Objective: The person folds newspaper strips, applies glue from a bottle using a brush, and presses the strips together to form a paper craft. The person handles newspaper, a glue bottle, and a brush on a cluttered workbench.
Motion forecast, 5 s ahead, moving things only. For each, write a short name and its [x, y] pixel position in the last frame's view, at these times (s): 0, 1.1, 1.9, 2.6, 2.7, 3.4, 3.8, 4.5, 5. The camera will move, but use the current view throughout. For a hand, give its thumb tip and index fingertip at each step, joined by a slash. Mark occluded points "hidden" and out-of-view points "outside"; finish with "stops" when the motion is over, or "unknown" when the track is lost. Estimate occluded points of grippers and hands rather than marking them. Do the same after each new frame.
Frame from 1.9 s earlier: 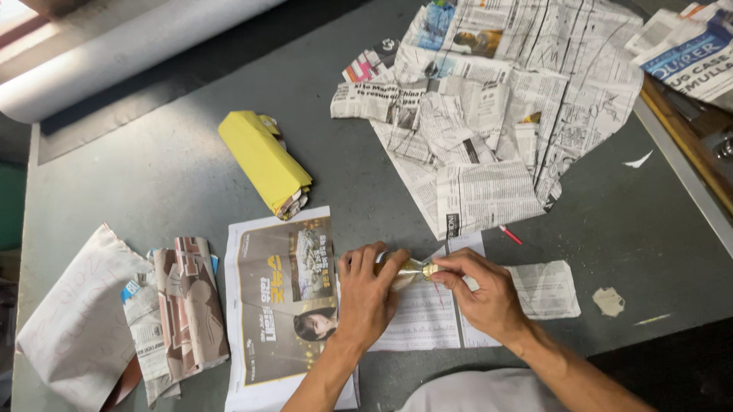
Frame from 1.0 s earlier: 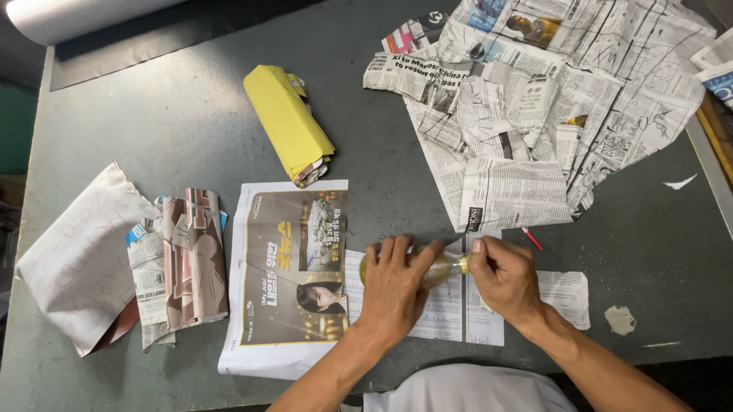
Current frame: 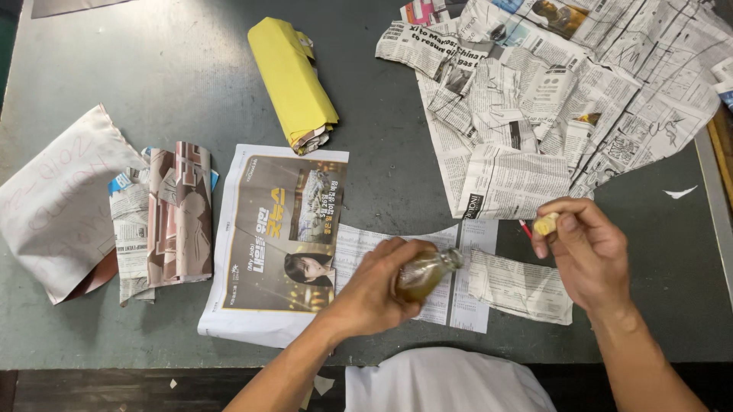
glass bottle of amber glue: [421, 276] [381, 239] [391, 239] [392, 245] [393, 247] [403, 176] [401, 168] [384, 204] [377, 205]
small cream stopper with glue brush: [545, 225] [442, 239] [440, 242] [445, 243] [445, 246] [451, 264] [449, 268] [446, 268] [441, 263]
left hand: [417, 311]/[435, 253] [367, 250]/[404, 218] [375, 251]/[408, 220] [378, 259]/[410, 226] [379, 259]/[410, 226] [440, 207]/[405, 146] [436, 199]/[402, 140] [409, 214]/[373, 181] [422, 305]/[408, 275]
right hand: [562, 222]/[546, 217] [453, 246]/[445, 233] [450, 245]/[438, 235] [453, 251]/[448, 234] [453, 254]/[449, 237] [457, 270]/[455, 258] [455, 274]/[454, 263] [452, 275]/[450, 261] [446, 270]/[440, 256]

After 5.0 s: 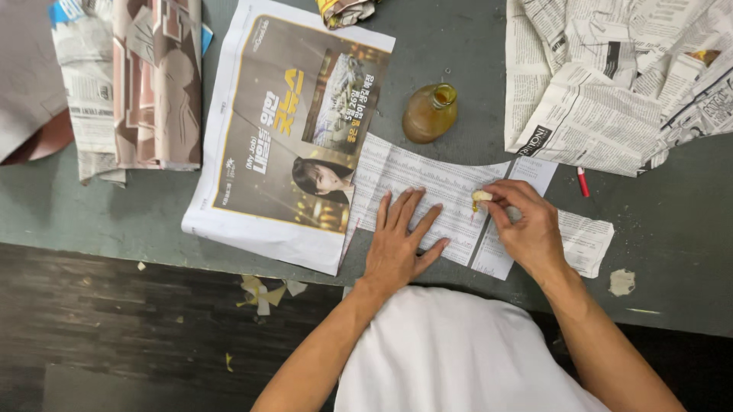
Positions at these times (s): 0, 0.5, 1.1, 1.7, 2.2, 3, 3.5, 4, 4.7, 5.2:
small cream stopper with glue brush: [480, 198] [466, 198] [472, 211] [479, 201] [473, 220] [484, 190] [486, 209] [491, 185] [480, 206] [534, 200]
rectangular newspaper strip: [567, 238] [567, 238] [567, 238] [567, 238] [567, 238] [567, 238] [567, 238] [567, 238] [539, 201] [539, 216]
left hand: [447, 240]/[440, 204] [450, 244]/[437, 202] [452, 246]/[438, 200] [455, 249]/[440, 200] [456, 248]/[440, 200] [458, 249]/[441, 200] [459, 251]/[439, 197] [462, 251]/[442, 198] [462, 249]/[441, 197] [464, 240]/[447, 198]
right hand: [483, 206]/[482, 189] [469, 206]/[464, 189] [475, 219]/[468, 204] [483, 216]/[477, 201] [480, 223]/[474, 208] [485, 196]/[481, 181] [483, 220]/[475, 208] [492, 197]/[486, 185] [492, 211]/[486, 194] [549, 208]/[543, 192]

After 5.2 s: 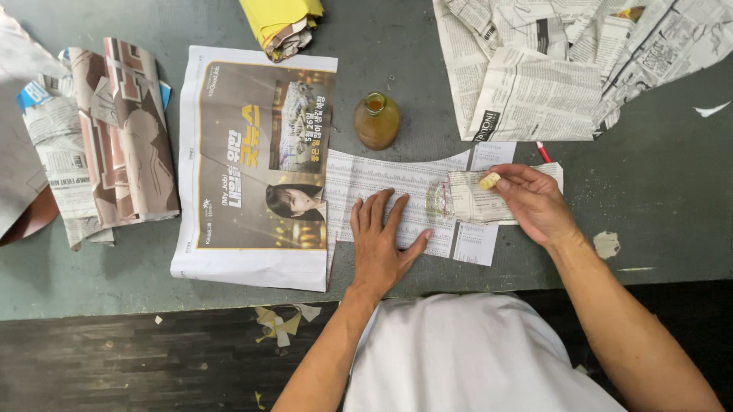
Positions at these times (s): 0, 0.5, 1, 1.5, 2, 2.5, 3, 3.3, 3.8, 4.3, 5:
small cream stopper with glue brush: [489, 181] [483, 193] [483, 193] [476, 195] [471, 198] [471, 199] [469, 201] [477, 204] [483, 203] [484, 200] [480, 196]
rectangular newspaper strip: [504, 195] [504, 202] [502, 202] [499, 202] [495, 202] [496, 206] [495, 208] stops
left hand: [429, 233]/[404, 197] [439, 235]/[424, 203] [465, 250]/[459, 210] [461, 253]/[456, 216] [459, 254]/[453, 217] [458, 253]/[451, 218] [456, 254]/[450, 218] [464, 265]/[457, 222] [464, 267]/[464, 223] stops
right hand: [504, 185]/[496, 171] [496, 198]/[490, 183] [497, 196]/[488, 182] [488, 199]/[480, 185] [483, 201]/[475, 187] [481, 203]/[475, 188] [480, 205]/[474, 190] [489, 209]/[484, 193] [495, 207]/[489, 193] [495, 205]/[490, 191] [490, 201]/[487, 184]

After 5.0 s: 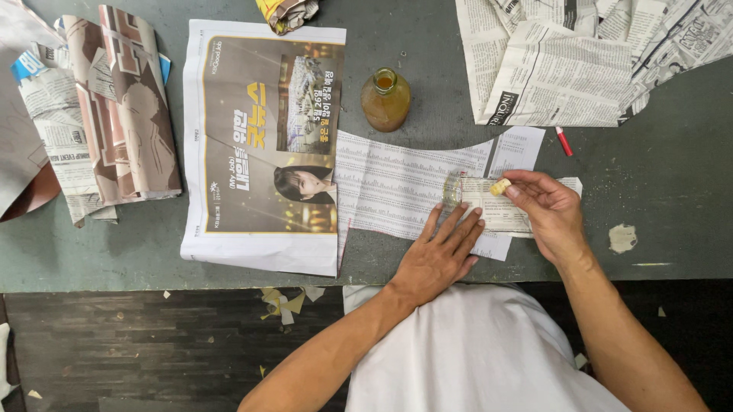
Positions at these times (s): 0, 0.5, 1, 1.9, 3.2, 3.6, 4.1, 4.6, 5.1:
small cream stopper with glue brush: [499, 187] [493, 190] [482, 202] [514, 165] [382, 80] stops
left hand: [475, 258]/[480, 218] [431, 226]/[429, 197] [438, 233]/[429, 198] [437, 233]/[428, 197] [434, 228]/[425, 192] [436, 223]/[432, 194] [421, 218]/[443, 181] [422, 220]/[439, 183] [422, 216]/[431, 183]
right hand: [511, 193]/[508, 175] [504, 196]/[500, 180] [490, 207]/[484, 190] [522, 169]/[520, 150] [422, 122]/[414, 82] [493, 216]/[492, 189] [496, 228]/[478, 194] [494, 224]/[473, 185] [504, 231]/[472, 187]

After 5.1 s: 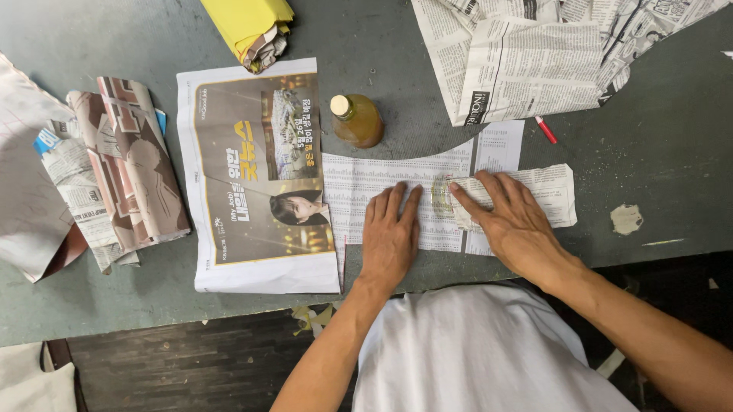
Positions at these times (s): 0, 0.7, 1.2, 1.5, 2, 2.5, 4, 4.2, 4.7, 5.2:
left hand: [412, 219]/[415, 186] [409, 219]/[407, 186] [415, 219]/[405, 187] [415, 220]/[405, 187] [413, 220]/[404, 186] [413, 220]/[405, 187] [416, 222]/[404, 187] [417, 222]/[404, 188] [421, 229]/[399, 188] [412, 227]/[390, 187]
right hand: [495, 224]/[455, 185] [481, 219]/[450, 180] [492, 238]/[453, 209] [491, 238]/[452, 201] [481, 236]/[452, 205] [465, 221]/[454, 199] [464, 230]/[451, 200] [466, 232]/[451, 203] [468, 231]/[453, 201] [470, 221]/[459, 202]

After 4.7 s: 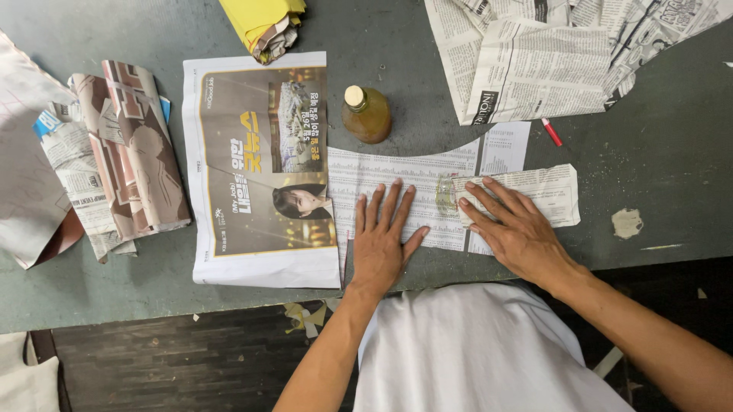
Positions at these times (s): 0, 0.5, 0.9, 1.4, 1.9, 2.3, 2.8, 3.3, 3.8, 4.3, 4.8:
crumpled curved newspaper piece: [523, 8] [523, 8] [523, 8] [523, 8] outside outside hidden [605, 82] [378, 265] [423, 240] [419, 244]
left hand: [428, 229]/[408, 188] [419, 228]/[399, 186] [418, 226]/[398, 185] [401, 229]/[393, 198] [357, 256]/[357, 239] [367, 236]/[370, 217] [481, 145]/[472, 85] [492, 118]/[492, 87] [395, 243]/[390, 239] [432, 218]/[426, 219] [429, 227]/[422, 226]
right hand: [475, 233]/[461, 203] [477, 223]/[466, 204] [541, 172]/[535, 158] outside outside outside outside [552, 142]/[534, 113] [486, 205]/[480, 198] [471, 223]/[464, 208] [467, 228]/[465, 215]

